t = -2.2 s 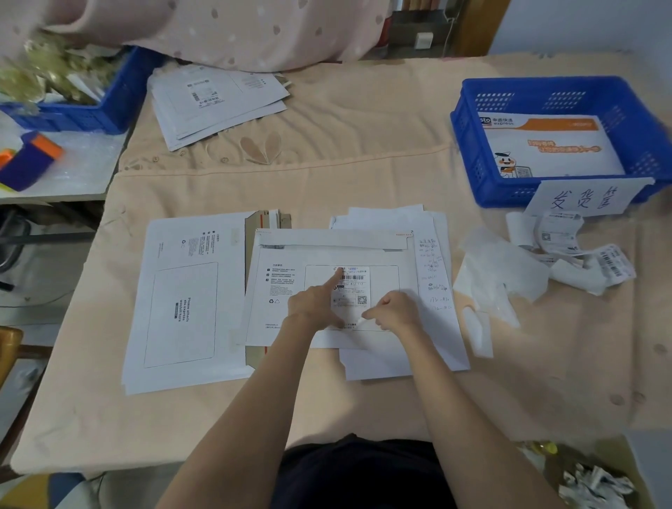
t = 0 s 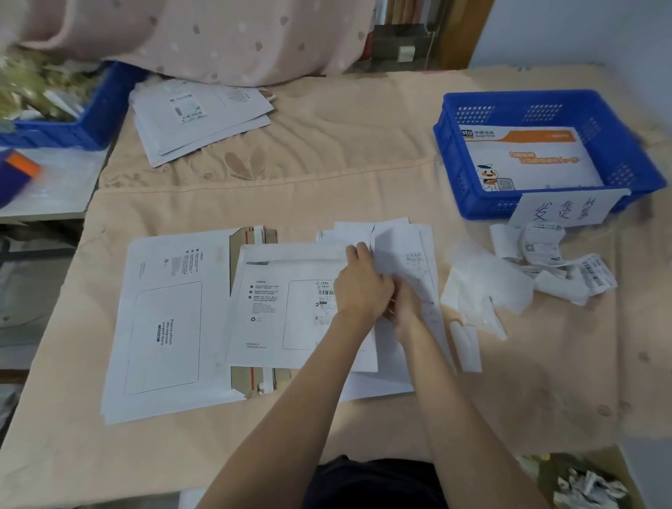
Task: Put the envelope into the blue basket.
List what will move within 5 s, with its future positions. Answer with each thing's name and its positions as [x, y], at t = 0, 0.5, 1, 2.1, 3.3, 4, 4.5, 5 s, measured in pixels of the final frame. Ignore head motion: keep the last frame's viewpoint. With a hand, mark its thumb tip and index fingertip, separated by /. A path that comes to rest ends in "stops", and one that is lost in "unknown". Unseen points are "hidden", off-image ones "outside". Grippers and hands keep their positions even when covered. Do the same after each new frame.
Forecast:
white and orange express envelope: [310, 306] [320, 280] [348, 228] [428, 269] [549, 138] [523, 165] [522, 158] [522, 158]
left hand: [376, 274]/[367, 259] [379, 198]/[371, 192] [321, 168]/[318, 166] [366, 244]/[333, 225] [522, 122]/[484, 102] [493, 164]/[469, 146] [513, 136]/[502, 133] [432, 201]/[424, 188]

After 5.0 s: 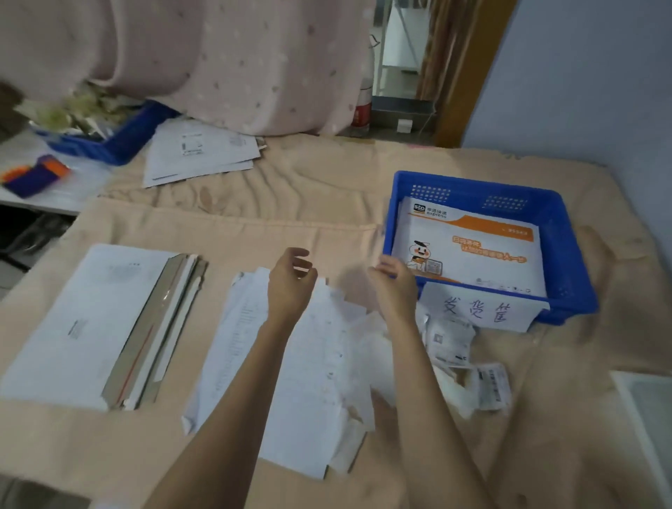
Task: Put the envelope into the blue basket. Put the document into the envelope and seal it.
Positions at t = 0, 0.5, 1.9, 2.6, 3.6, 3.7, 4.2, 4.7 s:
white cardboard envelope with brown flap: [97, 325] [97, 325] [151, 326] [148, 325] [198, 315] [201, 314] [206, 318] [209, 320]
left hand: [310, 269]/[308, 255] [151, 304]/[148, 291] [116, 337]/[114, 314] [129, 320]/[129, 312] [166, 327]/[166, 297] [175, 327]/[172, 296] [185, 325]/[192, 299] [176, 325]/[187, 304]
right hand: [371, 268]/[377, 257] [208, 290]/[214, 281] [140, 327]/[149, 321] [140, 319]/[145, 311] [193, 327]/[195, 316] [198, 329]/[201, 317] [211, 333]/[215, 320] [214, 337]/[217, 325]

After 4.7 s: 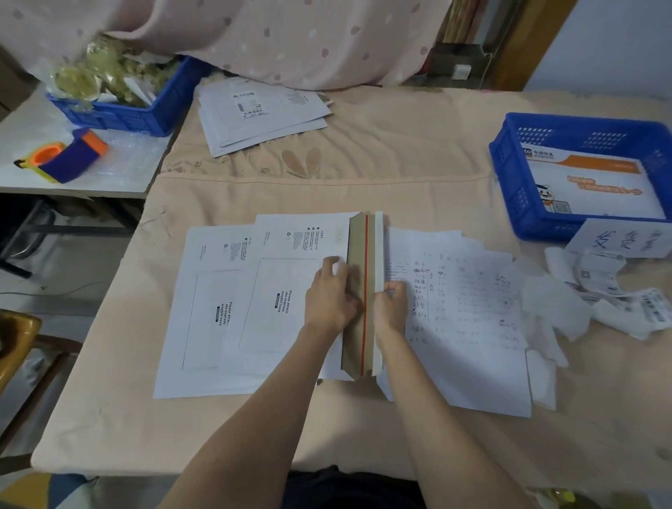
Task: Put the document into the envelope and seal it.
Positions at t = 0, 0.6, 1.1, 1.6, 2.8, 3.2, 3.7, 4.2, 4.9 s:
white cardboard envelope with brown flap: [307, 294] [303, 294] [306, 284] [296, 280] [301, 279] [302, 280] [313, 282] [368, 294] [412, 306]
handwritten paper document: [462, 320] [462, 320] [462, 320] [462, 320] [462, 320] [462, 320] [462, 320] [462, 320] [484, 328]
left hand: [343, 294]/[346, 271] [334, 288]/[333, 251] [332, 275]/[337, 238] [331, 268]/[341, 240] [331, 249]/[334, 225] [331, 250]/[335, 228] [336, 253]/[348, 230] [403, 264]/[414, 242] [444, 275]/[452, 255]
right hand: [384, 301]/[382, 289] [380, 299]/[378, 287] [371, 281]/[376, 270] [356, 265]/[327, 273] [330, 235]/[319, 238] [325, 274]/[315, 283] [334, 275]/[323, 277] [423, 258]/[414, 254] [516, 319]/[532, 307]

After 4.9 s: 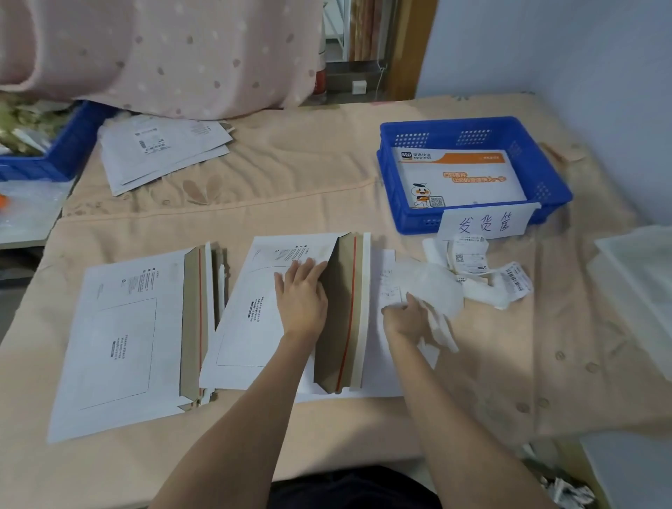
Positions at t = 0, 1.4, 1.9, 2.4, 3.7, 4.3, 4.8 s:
white cardboard envelope with brown flap: [286, 313] [267, 314] [253, 308] [230, 305] [235, 302] [243, 302] [250, 295]
handwritten paper document: [382, 320] [357, 300] [369, 285] [364, 279] [328, 289] [324, 286] [326, 280]
left hand: [311, 280]/[320, 260] [290, 283]/[299, 264] [272, 274]/[278, 256] [249, 275]/[257, 257] [255, 274]/[264, 251] [268, 267]/[275, 247] [274, 259]/[278, 238]
right hand: [393, 308]/[410, 295] [380, 278]/[389, 259] [408, 277]/[412, 266] [411, 269]/[411, 260] [374, 252]/[366, 248] [354, 260]/[354, 248] [347, 264]/[339, 258]

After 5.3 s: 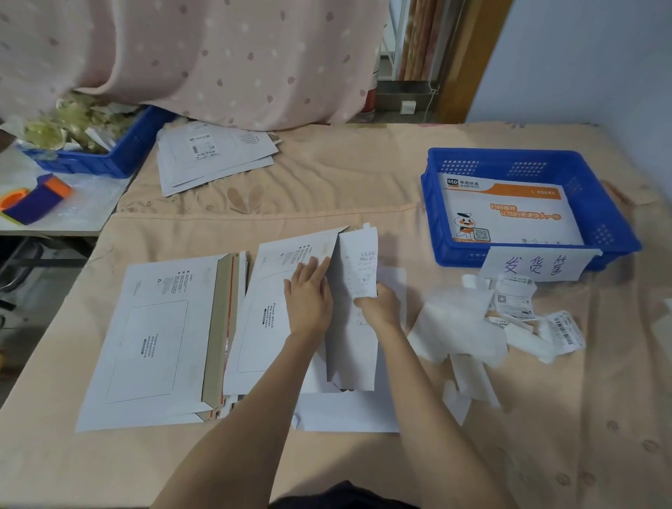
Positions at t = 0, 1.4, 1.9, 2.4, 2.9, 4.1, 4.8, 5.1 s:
white cardboard envelope with brown flap: [294, 313] [310, 311] [321, 308] [321, 313] [324, 312] [369, 304] [370, 340] [371, 342]
handwritten paper document: [352, 310] [343, 286] [339, 273] [345, 276] hidden hidden hidden hidden
left hand: [319, 277]/[323, 256] [326, 275]/[331, 253] [323, 273]/[327, 253] [328, 276]/[331, 257] [352, 277]/[334, 261] [305, 270]/[298, 267] [297, 305]/[293, 291] [323, 325]/[316, 301]
right hand: [360, 300]/[357, 290] [340, 300]/[343, 292] [342, 304]/[342, 301] [351, 299]/[352, 306] [386, 300]/[375, 297] [360, 258]/[348, 235] [336, 318]/[321, 291] [335, 316]/[324, 288]

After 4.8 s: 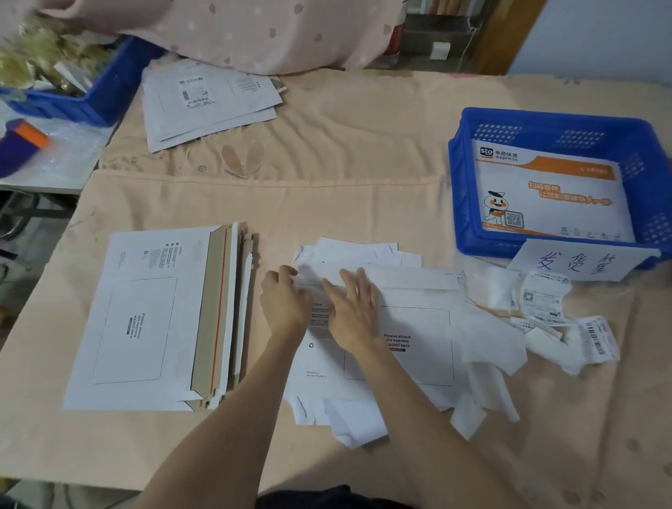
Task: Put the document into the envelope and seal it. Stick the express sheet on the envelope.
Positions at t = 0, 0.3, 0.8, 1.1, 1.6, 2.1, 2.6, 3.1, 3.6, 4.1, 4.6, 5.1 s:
white cardboard envelope with brown flap: [376, 336] [377, 338] [363, 330] [356, 329] [357, 337] stops
printed express label: [544, 297] [544, 297] [544, 297] [544, 297] [544, 297] [545, 297] [563, 294] [560, 310] [559, 333] [547, 325] [540, 324] [505, 308]
left hand: [296, 292]/[293, 275] [324, 314]/[317, 286] [315, 308]/[317, 285] [397, 290]/[403, 279] [427, 292]/[438, 288] [519, 327]/[530, 328] [530, 314]/[527, 316] [533, 327]/[524, 331] [518, 342]/[515, 349] [511, 338]/[509, 347] [496, 342]/[501, 341] [498, 312]/[492, 320]
right hand: [339, 308]/[324, 276] [338, 306]/[327, 273] [403, 298]/[413, 278] [389, 310]/[414, 274] [493, 315]/[483, 297] [542, 340]/[528, 317] [550, 334]/[538, 312] [550, 360]/[549, 343] [531, 359]/[544, 341] [519, 355]/[515, 347] [524, 338]/[524, 329] [496, 346]/[499, 332]

